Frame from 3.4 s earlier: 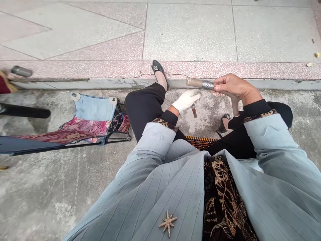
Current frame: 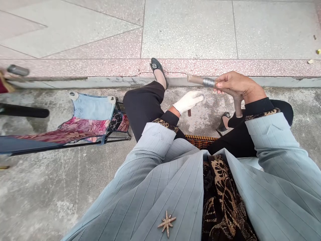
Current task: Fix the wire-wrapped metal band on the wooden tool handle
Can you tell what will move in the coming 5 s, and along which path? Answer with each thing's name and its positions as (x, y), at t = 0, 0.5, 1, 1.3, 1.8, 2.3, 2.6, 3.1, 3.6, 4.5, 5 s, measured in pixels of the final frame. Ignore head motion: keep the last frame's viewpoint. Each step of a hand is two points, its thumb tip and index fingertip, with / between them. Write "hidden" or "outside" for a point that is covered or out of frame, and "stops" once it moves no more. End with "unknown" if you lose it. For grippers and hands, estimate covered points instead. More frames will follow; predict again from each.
curved wooden handle with wire wrap: (216, 84) (219, 78) (216, 109) (214, 106) (218, 81) (216, 109) (214, 77) (214, 94) (215, 94) (213, 80) (216, 111)
small reddish-brown stick: (190, 112) (192, 112) (194, 108) (189, 110) (193, 115) (191, 112) hidden hidden hidden (194, 117) (190, 113)
left hand: (204, 98)/(203, 102) (206, 104)/(205, 107) (200, 93)/(200, 95) (199, 93)/(199, 95) (212, 105)/(206, 110) (203, 96)/(201, 99) (205, 97)/(202, 102) (205, 103)/(204, 106) unknown
right hand: (211, 87)/(212, 90) (215, 79)/(218, 81) (217, 113)/(221, 111) (215, 110)/(215, 109) (215, 84)/(216, 85) (218, 112)/(220, 112) (209, 82)/(211, 84) (214, 97)/(216, 98) (212, 98)/(213, 101) (207, 77)/(209, 84) (217, 114)/(219, 114)

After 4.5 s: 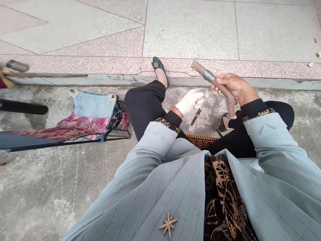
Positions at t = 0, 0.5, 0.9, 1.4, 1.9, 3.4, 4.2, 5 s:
curved wooden handle with wire wrap: (215, 80) (217, 111) (215, 96) (218, 93) (218, 91) (214, 82) (214, 103) (216, 111)
small reddish-brown stick: (196, 117) (191, 113) (192, 112) (193, 110) (194, 108) (198, 113) (193, 117) (192, 118)
left hand: (206, 94)/(207, 96) (203, 101)/(205, 103) unknown
right hand: (209, 78)/(212, 85) (218, 115)/(221, 114) (215, 100)/(210, 100) (217, 94)/(219, 95) (217, 95)/(213, 94) (208, 83)/(210, 86) (214, 106)/(215, 107) (218, 112)/(219, 113)

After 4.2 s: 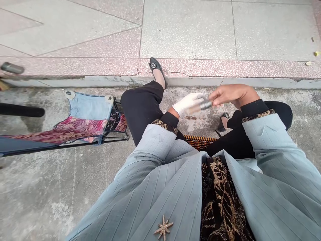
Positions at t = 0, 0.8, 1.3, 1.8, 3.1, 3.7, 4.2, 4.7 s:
curved wooden handle with wire wrap: (212, 103) (214, 111) (215, 86) (215, 91) (216, 91) (213, 98) (216, 86) (213, 98)
small reddish-brown stick: (191, 118) (190, 119) (195, 123) (192, 116) hidden (193, 119) (192, 117) (194, 114)
left hand: (204, 100)/(204, 103) (202, 102)/(201, 105) (207, 107)/(204, 110) (205, 100)/(202, 103) unknown
right hand: (212, 106)/(213, 107) (216, 113)/(218, 113) (214, 89)/(213, 90) (212, 97)/(212, 98) (212, 97)/(214, 99) (212, 102)/(215, 101) (210, 93)/(212, 96) (213, 101)/(216, 101)

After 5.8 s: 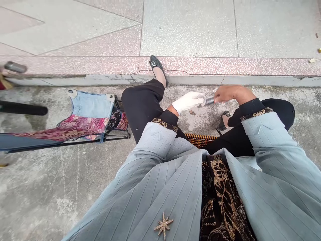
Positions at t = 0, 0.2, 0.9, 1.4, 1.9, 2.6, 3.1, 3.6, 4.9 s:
curved wooden handle with wire wrap: (215, 100) (213, 109) (214, 88) (219, 78) (214, 84) (211, 93) (211, 101) (209, 92) hidden
small reddish-brown stick: (192, 112) (194, 112) (195, 116) (190, 110) (191, 111) (207, 104) (204, 110) (200, 117) hidden
left hand: (207, 101)/(203, 105) (204, 101)/(202, 103) (208, 104)/(204, 108) (205, 93)/(202, 98) (204, 100)/(203, 104) (199, 93)/(198, 95) unknown
right hand: (215, 102)/(218, 103) (213, 114)/(219, 112) (212, 92)/(215, 93) (214, 82)/(216, 87) (210, 88)/(215, 90) (210, 97)/(211, 100) (211, 104)/(211, 107) (209, 95)/(210, 98) unknown

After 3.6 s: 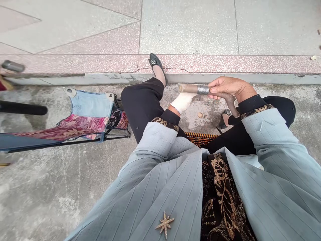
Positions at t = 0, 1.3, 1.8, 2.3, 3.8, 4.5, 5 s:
curved wooden handle with wire wrap: (209, 90) hidden (214, 76) (215, 108) (217, 95) (216, 73) (218, 106)
small reddish-brown stick: (200, 115) hidden (196, 110) (190, 110) (193, 107) (193, 110) (193, 111)
left hand: (203, 88)/(201, 91) (204, 100)/(204, 102) (208, 99)/(206, 102) (202, 97)/(201, 99) (199, 88)/(199, 92) (202, 95)/(201, 98) (203, 100)/(203, 101)

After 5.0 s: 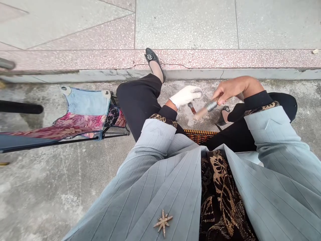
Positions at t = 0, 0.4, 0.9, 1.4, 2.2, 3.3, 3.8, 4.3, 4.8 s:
curved wooden handle with wire wrap: (217, 102) (218, 73) (215, 88) (217, 65) (214, 105) (220, 59) (218, 87) (218, 66) (217, 105)
right hand: (217, 107)/(219, 105) (219, 77)/(215, 81) (213, 93)/(218, 93) (214, 63)/(216, 72) (216, 105)/(219, 107) (217, 66)/(219, 72) (217, 91)/(221, 89) (213, 70)/(216, 75) (218, 106)/(221, 105)

